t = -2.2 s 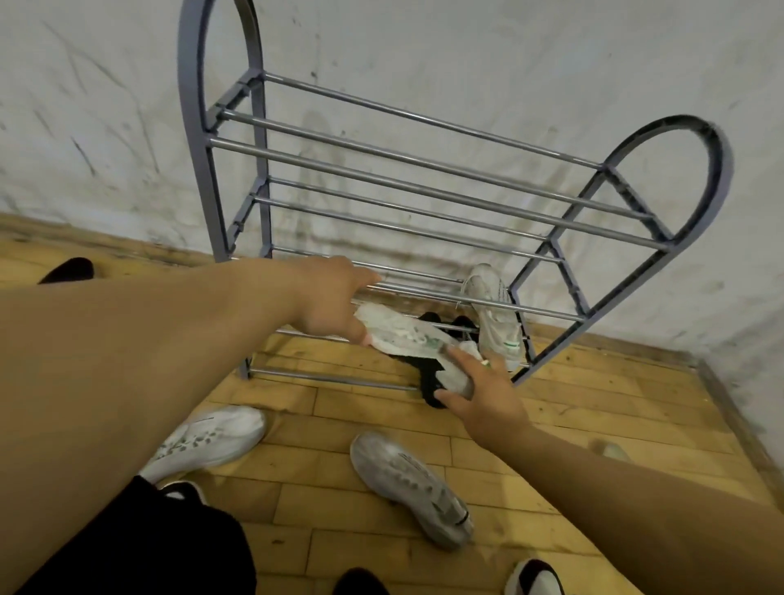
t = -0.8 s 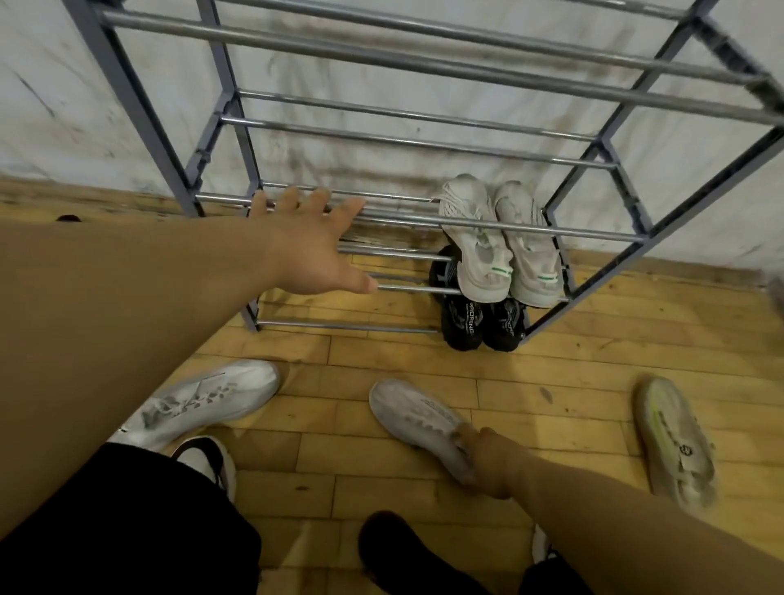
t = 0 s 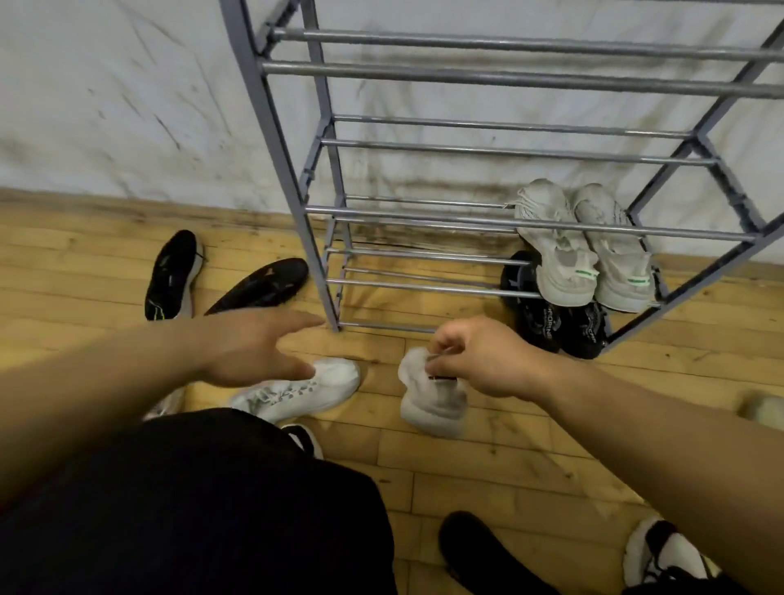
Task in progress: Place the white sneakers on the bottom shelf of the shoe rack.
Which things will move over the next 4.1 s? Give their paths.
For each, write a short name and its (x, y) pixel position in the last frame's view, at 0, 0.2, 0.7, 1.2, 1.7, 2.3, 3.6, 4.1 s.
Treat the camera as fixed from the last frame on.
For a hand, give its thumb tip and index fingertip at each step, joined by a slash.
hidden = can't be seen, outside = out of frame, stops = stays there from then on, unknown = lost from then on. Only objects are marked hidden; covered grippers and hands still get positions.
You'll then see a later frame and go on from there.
white sneaker with black heel label: (432, 393) (367, 378) (333, 362) (360, 359) hidden hidden hidden hidden
white sneaker with black heel label: (300, 390) (300, 390) (288, 394) (174, 361) (565, 17) outside outside outside
left hand: (315, 372)/(326, 314) (263, 416)/(254, 364) (236, 415)/(242, 419) (227, 300)/(213, 300) outside outside outside outside
right hand: (423, 368)/(429, 363) (391, 365)/(395, 363) (378, 361)/(383, 360) (391, 289)/(404, 283) outside outside outside unknown

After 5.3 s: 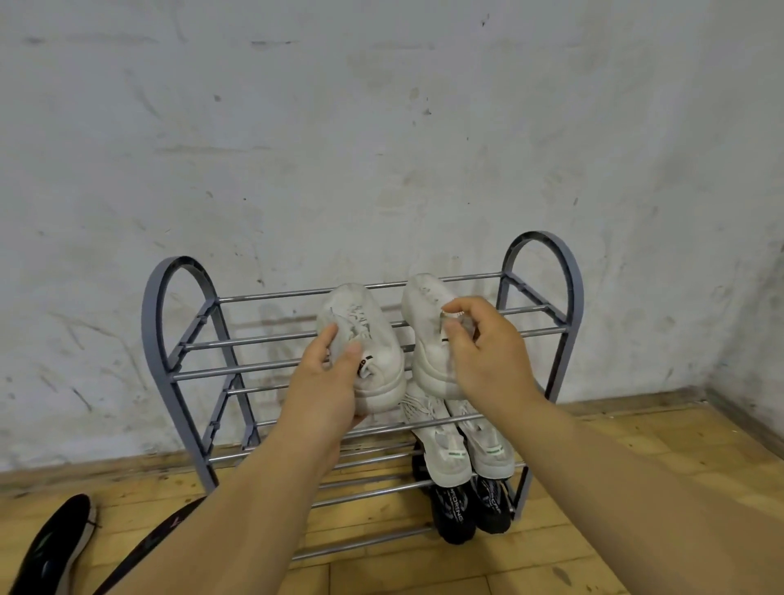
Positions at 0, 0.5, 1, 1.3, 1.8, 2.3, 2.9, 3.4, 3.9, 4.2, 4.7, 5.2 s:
white sneaker with black heel label: (432, 331) (435, 330) (463, 353) (514, 386) (585, 430) (518, 404) (486, 373) (490, 367) (496, 371) stops
white sneaker with black heel label: (364, 343) (370, 342) (369, 364) (366, 412) (368, 471) (418, 445) (411, 400) (407, 403) (417, 397) (420, 397) (449, 380) (447, 384)
left hand: (353, 339)/(336, 319) (376, 366)/(351, 323) (368, 401)/(362, 335) (347, 461)/(367, 375) (323, 471)/(371, 416) (408, 454)/(409, 404) (410, 419)/(401, 378) (413, 414)/(393, 385) (403, 418)/(409, 390) (398, 409)/(404, 382) (397, 464)/(384, 416) (369, 486)/(360, 427)
right hand: (447, 319)/(441, 314) (458, 315)/(460, 317) (498, 378)/(480, 340) (583, 412)/(538, 370) (657, 428)/(599, 403) (553, 421)/(537, 390) (511, 378)/(502, 363) (491, 407)/(506, 375) (418, 450)/(428, 380) (421, 442)/(430, 379) (453, 421)/(460, 379) (452, 442)/(451, 402)

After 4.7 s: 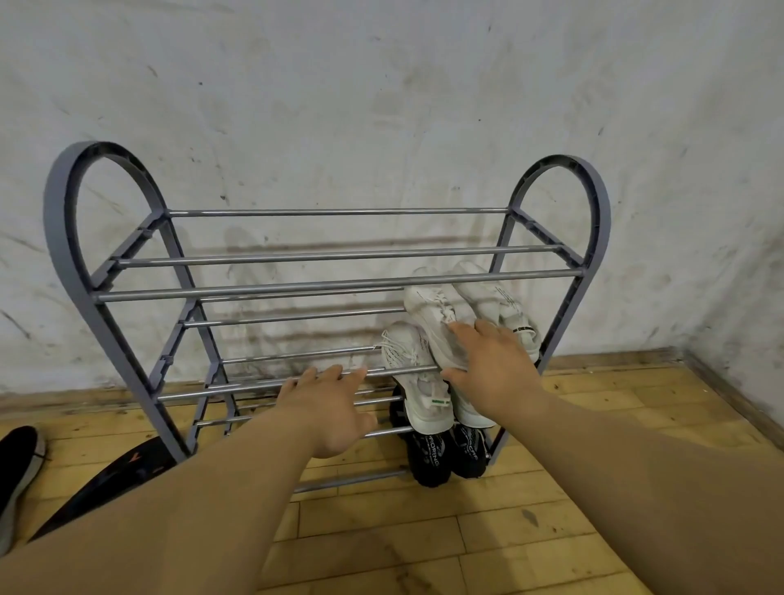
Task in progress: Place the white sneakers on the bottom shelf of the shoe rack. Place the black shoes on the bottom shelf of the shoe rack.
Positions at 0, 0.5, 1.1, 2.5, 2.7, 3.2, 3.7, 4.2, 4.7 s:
black shoe with orange marks: hidden hidden outside (330, 518) (386, 543) (266, 533) outside outside (170, 554)
left hand: (377, 411)/(364, 359) (344, 434)/(337, 370) outside/(343, 533) outside/(352, 402) outside/(397, 430) (187, 588)/(265, 395) outside outside outside
right hand: (442, 368)/(452, 323) (441, 390)/(442, 346) outside/(414, 589) (398, 414)/(416, 367) (441, 523)/(459, 367) (333, 563)/(307, 411) outside (91, 545)/(103, 405) (207, 560)/(234, 499)

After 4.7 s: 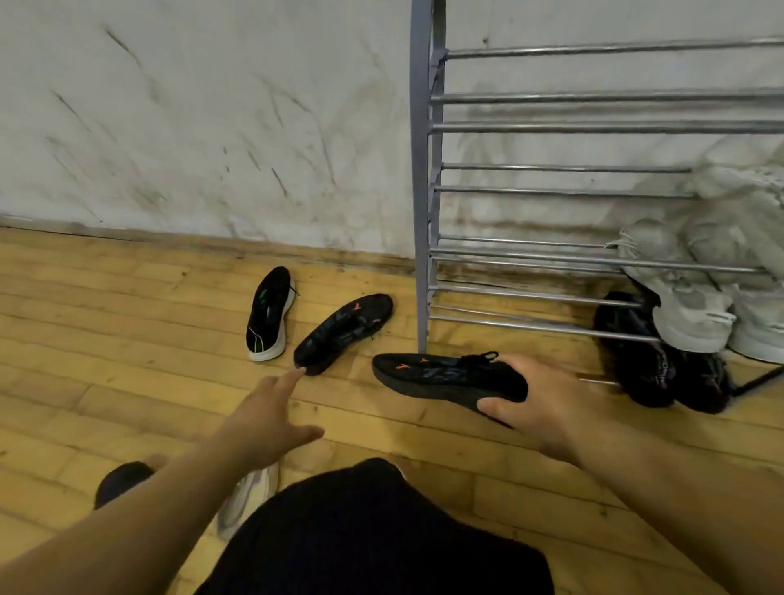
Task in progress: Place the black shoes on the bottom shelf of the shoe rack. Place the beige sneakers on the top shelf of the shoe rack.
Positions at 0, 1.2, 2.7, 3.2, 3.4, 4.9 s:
black shoe with orange marks: (451, 380) (460, 432) (509, 315) stops
black shoe with orange marks: (343, 332) (349, 385) (471, 316) (434, 364) stops
left hand: (324, 431)/(302, 363) (392, 424)/(355, 385) (485, 363)/(451, 321) (316, 458)/(277, 427) (230, 513)/(181, 474) outside
right hand: (478, 395)/(489, 354) (457, 438)/(488, 414) (497, 359)/(521, 332) (391, 377)/(394, 351) (297, 388)/(300, 339) outside/(174, 487)

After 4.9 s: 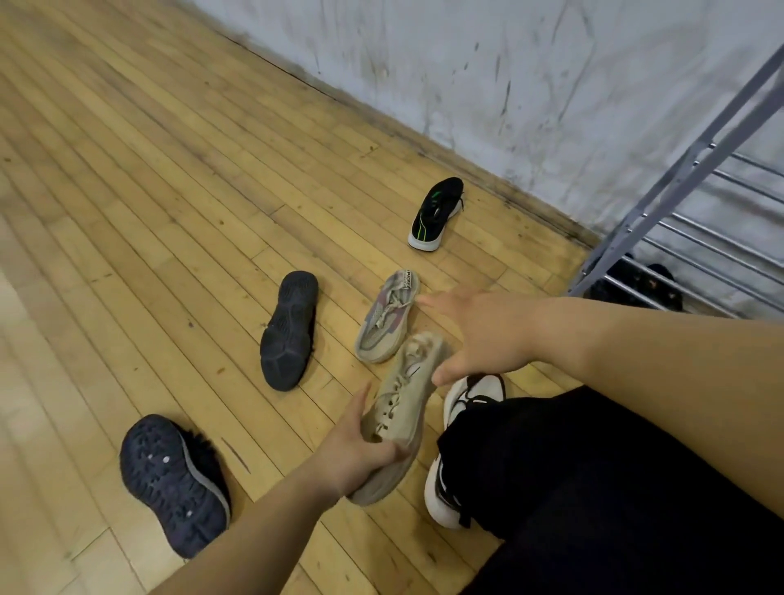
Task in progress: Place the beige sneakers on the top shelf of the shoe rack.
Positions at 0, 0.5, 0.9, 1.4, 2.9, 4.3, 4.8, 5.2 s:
beige lace-up sneaker: (398, 415) (501, 304) outside outside outside outside outside outside
left hand: (408, 453)/(377, 381) (489, 435)/(475, 261) unknown
right hand: (432, 381)/(419, 289) (562, 250)/(555, 205) unknown

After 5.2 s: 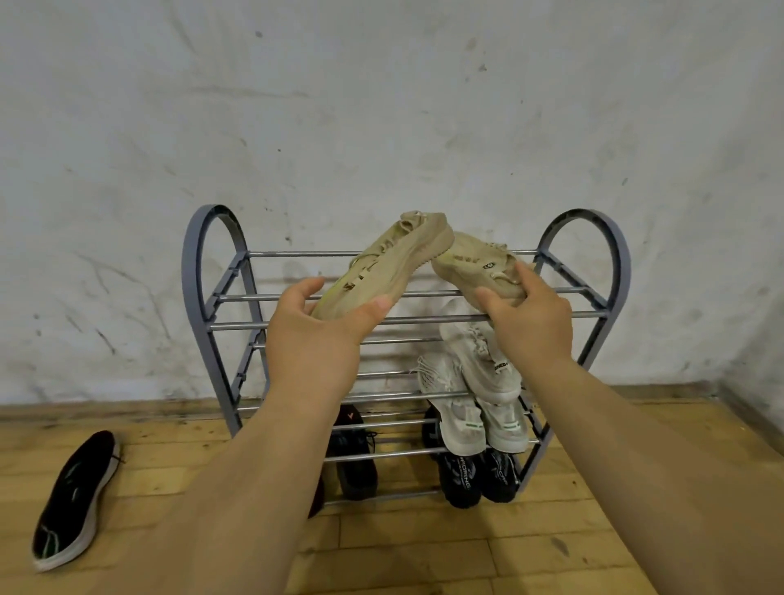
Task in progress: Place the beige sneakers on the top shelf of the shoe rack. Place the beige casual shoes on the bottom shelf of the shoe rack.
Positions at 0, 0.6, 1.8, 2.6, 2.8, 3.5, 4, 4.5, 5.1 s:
beige lace-up sneaker: (383, 267) (463, 291) (498, 295) (544, 267) (549, 269) (549, 282) stops
beige sneaker with round tongue logo: (479, 269) (477, 252) (477, 252) (482, 272) (490, 273) (503, 274) (503, 274) hidden hidden
left hand: (383, 287)/(323, 268) (435, 352)/(406, 286) (408, 285)/(368, 261) (504, 310)/(490, 278) (506, 307)/(495, 280) (527, 323)/(506, 273) outside outside outside
right hand: (481, 285)/(509, 263) (557, 261)/(555, 234) (580, 337)/(567, 265) (550, 293)/(576, 261) (547, 295)/(582, 265) (577, 325)/(588, 289) (754, 491)/(776, 474) outside outside

